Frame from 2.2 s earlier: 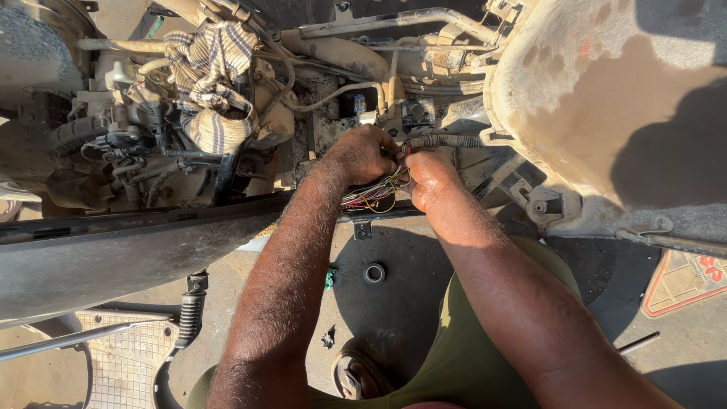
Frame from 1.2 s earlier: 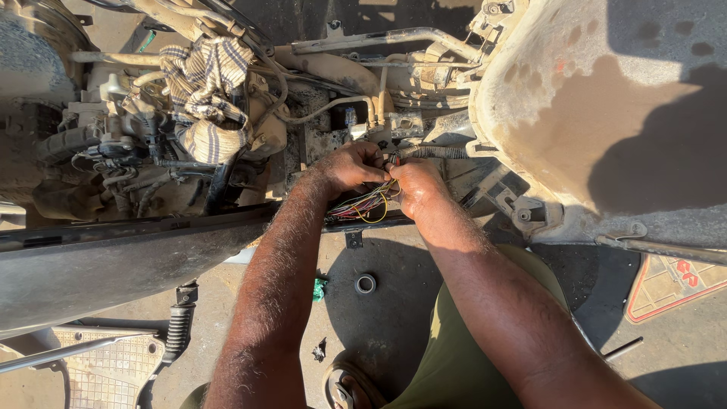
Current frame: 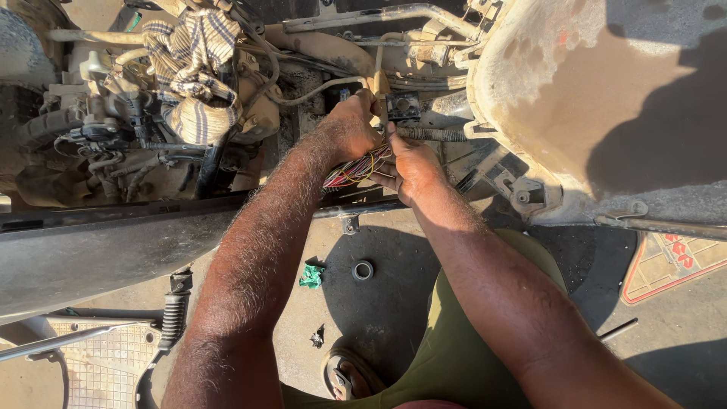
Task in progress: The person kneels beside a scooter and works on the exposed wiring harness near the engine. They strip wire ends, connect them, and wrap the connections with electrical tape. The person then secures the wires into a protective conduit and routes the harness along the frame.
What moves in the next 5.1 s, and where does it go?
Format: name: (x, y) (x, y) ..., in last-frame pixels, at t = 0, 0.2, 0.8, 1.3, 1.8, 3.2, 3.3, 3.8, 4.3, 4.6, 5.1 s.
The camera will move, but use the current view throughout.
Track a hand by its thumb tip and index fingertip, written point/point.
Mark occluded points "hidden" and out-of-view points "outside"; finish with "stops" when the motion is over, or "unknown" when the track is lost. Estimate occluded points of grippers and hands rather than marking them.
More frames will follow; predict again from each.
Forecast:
multicolored wiring harness with black corrugated conduit: (361, 168) (365, 161) (361, 158) (363, 162) (358, 164) (358, 166) (360, 166) (362, 167) (371, 161) stops
left hand: (382, 144)/(375, 116) (381, 139)/(376, 109) (385, 136)/(385, 113) (379, 155)/(373, 127) (375, 150)/(372, 139) (374, 154)/(375, 141) (375, 154)/(374, 140) (376, 151)/(372, 137) (377, 155)/(369, 146) (374, 163)/(375, 151) (369, 154)/(367, 144)
right hand: (392, 128)/(383, 140) (401, 127)/(380, 139) (388, 130)/(382, 139) (398, 127)/(386, 143) (389, 141)/(392, 142) (381, 149)/(383, 147) (382, 150)/(385, 148) (382, 154)/(379, 146) (387, 141)/(388, 139) (385, 151)/(385, 145) (388, 145)/(389, 139)

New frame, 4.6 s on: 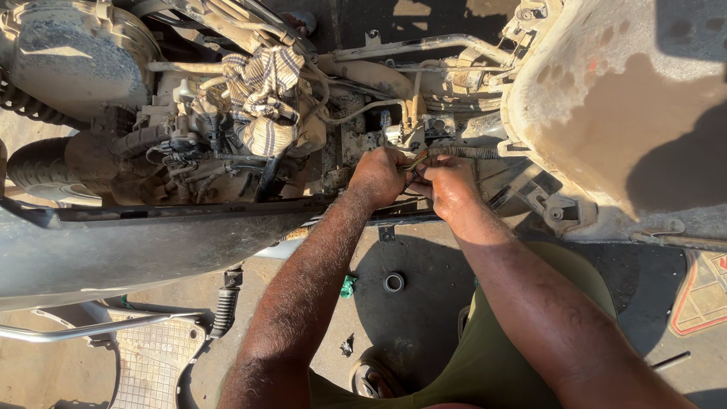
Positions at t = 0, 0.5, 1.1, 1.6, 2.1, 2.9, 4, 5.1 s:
multicolored wiring harness with black corrugated conduit: (411, 173) (407, 172) (409, 172) (414, 174) (410, 175) (412, 174) (400, 175) (398, 183)
left hand: (410, 177)/(412, 166) (406, 169)/(404, 160) (407, 184)/(410, 172) (410, 181)/(407, 177) (400, 194)/(399, 184) (406, 188)/(396, 189) (401, 182)/(389, 180) (382, 193)/(385, 183)

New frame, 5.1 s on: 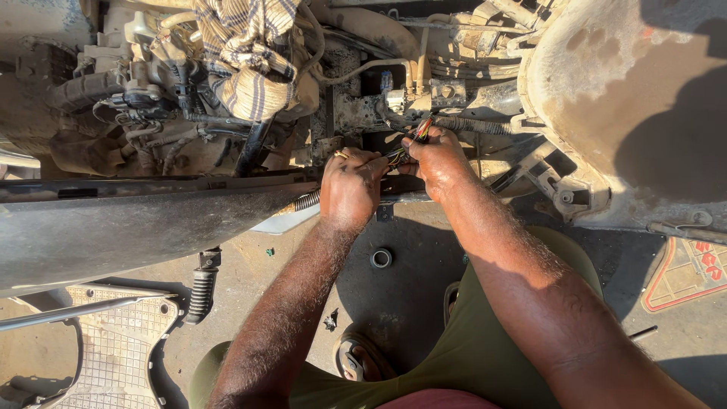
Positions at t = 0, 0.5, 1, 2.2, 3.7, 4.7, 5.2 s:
multicolored wiring harness with black corrugated conduit: (398, 157) (398, 157) (396, 155) (396, 157) (389, 159) (383, 158) (381, 161)
left hand: (381, 167)/(386, 156) (382, 178)/(383, 148) (388, 163)/(384, 150) (381, 159)/(381, 157) (375, 166)/(369, 155) (364, 175)/(374, 162) (362, 168)/(364, 161)
right hand: (410, 142)/(411, 133) (405, 137)/(405, 136) (405, 139)/(405, 137) (400, 155)/(398, 142) (396, 150)/(398, 137) (389, 157)/(398, 134) (391, 158)/(401, 129)

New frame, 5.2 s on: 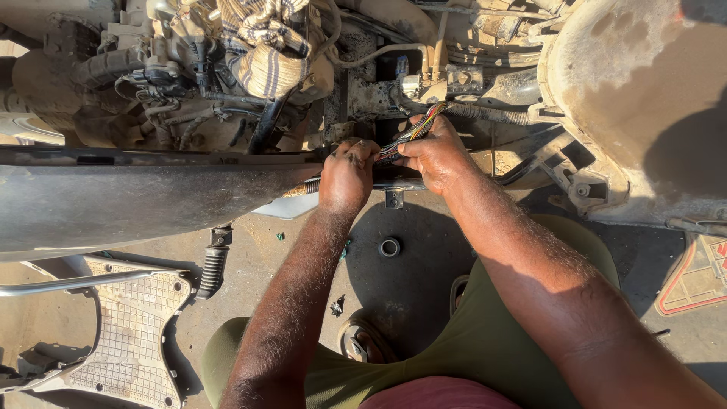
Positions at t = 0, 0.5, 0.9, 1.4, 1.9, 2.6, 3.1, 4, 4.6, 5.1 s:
left hand: (373, 154)/(375, 147) (367, 167)/(375, 148) (370, 160)/(372, 151) (368, 178)/(381, 148) (375, 173)/(386, 155) (377, 174)/(389, 153) (377, 176)/(383, 164) (377, 165)/(381, 158) (374, 169)/(381, 160) (379, 172)/(383, 161)
right hand: (403, 145)/(415, 116) (403, 145)/(412, 118) (408, 147)/(414, 118) (419, 153)/(426, 126) (415, 149)/(416, 138) (413, 126)/(413, 130) (420, 131)/(427, 120) (413, 129)/(420, 121) stops

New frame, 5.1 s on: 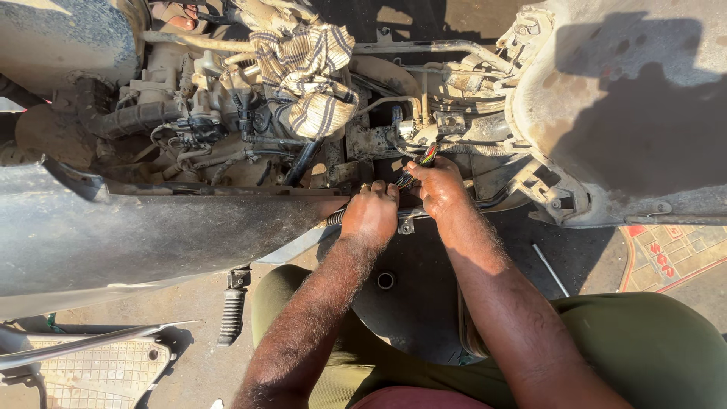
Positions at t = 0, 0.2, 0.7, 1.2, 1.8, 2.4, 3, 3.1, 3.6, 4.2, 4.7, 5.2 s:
multicolored wiring harness with black corrugated conduit: (406, 180) (406, 182) (405, 181) (407, 178) (410, 182) (410, 182) (410, 182) (411, 182) (416, 180) (419, 174) (425, 175) (429, 167)
left hand: (384, 205)/(386, 195) (383, 202)/(389, 198) (391, 185)/(389, 166) (397, 191)/(392, 178) (402, 198)/(392, 187) (400, 199)/(393, 198) (385, 207)/(393, 202) (385, 206)/(395, 201) (411, 186)/(400, 193) (406, 193)/(405, 172) (413, 193)/(411, 177) (420, 168)/(404, 186)
right hand: (410, 164)/(413, 159) (406, 162)/(411, 156) (409, 161)/(414, 151) (413, 184)/(412, 169) (412, 191)/(416, 173) (413, 189)/(417, 172) (418, 180)/(421, 168) (421, 168)/(421, 168) (423, 168)/(421, 162) (423, 169)/(419, 161) (426, 160)/(422, 162) (429, 159)/(424, 159)

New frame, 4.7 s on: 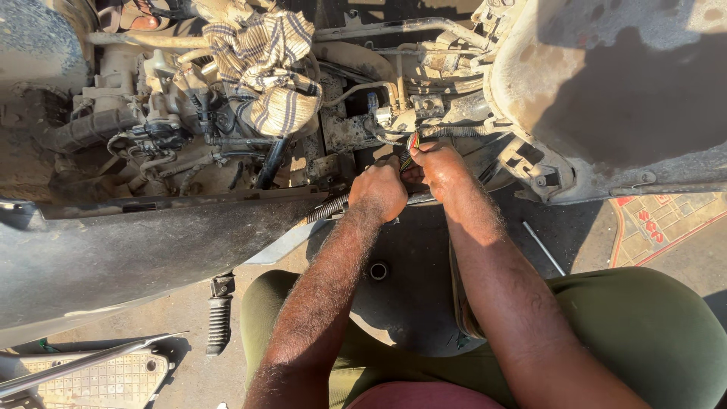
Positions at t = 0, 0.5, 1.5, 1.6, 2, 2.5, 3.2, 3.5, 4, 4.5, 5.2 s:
roll of black electrical tape: (378, 272) (378, 272) hidden hidden hidden (452, 129) (432, 152) (426, 154) (423, 166) (424, 172) (424, 173)
left hand: (395, 182)/(392, 166) (401, 156)/(387, 175) (418, 163)/(402, 165) (419, 161)/(401, 161) (428, 160)/(403, 169) (426, 160)/(398, 162) (432, 153)/(399, 141) (419, 155)/(407, 140) (405, 176)/(417, 140) (398, 181)/(416, 151) (410, 170)/(419, 155)
right hand: (407, 146)/(403, 149) (410, 146)/(405, 146) (389, 299)/(389, 294) (388, 294)/(385, 288) (431, 296)/(409, 281) (466, 126)/(453, 105) (437, 134)/(427, 134) (430, 143)/(422, 132) (422, 157)/(423, 148) (442, 164)/(423, 148) (424, 153)/(423, 150)

